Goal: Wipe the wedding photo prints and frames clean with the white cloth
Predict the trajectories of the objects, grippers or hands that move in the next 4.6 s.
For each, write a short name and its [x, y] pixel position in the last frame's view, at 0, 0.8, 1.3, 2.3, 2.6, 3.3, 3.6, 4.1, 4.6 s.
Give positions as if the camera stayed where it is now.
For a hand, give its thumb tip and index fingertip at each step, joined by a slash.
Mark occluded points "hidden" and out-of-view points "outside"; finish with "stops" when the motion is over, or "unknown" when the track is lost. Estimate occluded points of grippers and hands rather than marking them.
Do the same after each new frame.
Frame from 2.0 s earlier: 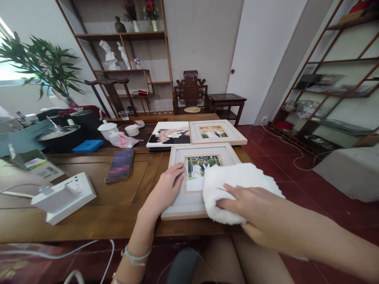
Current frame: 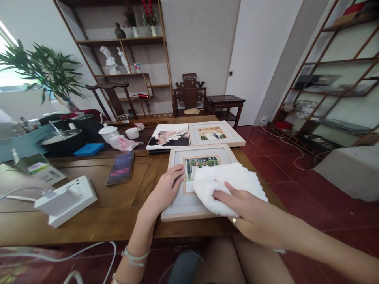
white cloth: [228, 189] [222, 179] [222, 160] [221, 163] [213, 155] [220, 165] [214, 150] [224, 200] [208, 168]
left hand: [183, 177]/[188, 171] [183, 177]/[188, 171] [184, 178]/[188, 172] [183, 177]/[185, 167] [182, 177]/[186, 168] [181, 177]/[186, 168] [181, 177]/[186, 168] [180, 176]/[186, 168] [180, 173]/[185, 162]
right hand: [241, 217]/[208, 197] [230, 194]/[203, 189] [224, 177]/[203, 168] [223, 180]/[202, 170] [215, 171]/[195, 168] [222, 180]/[199, 171] [214, 165]/[195, 161] [239, 227]/[205, 226] [205, 188]/[186, 178]

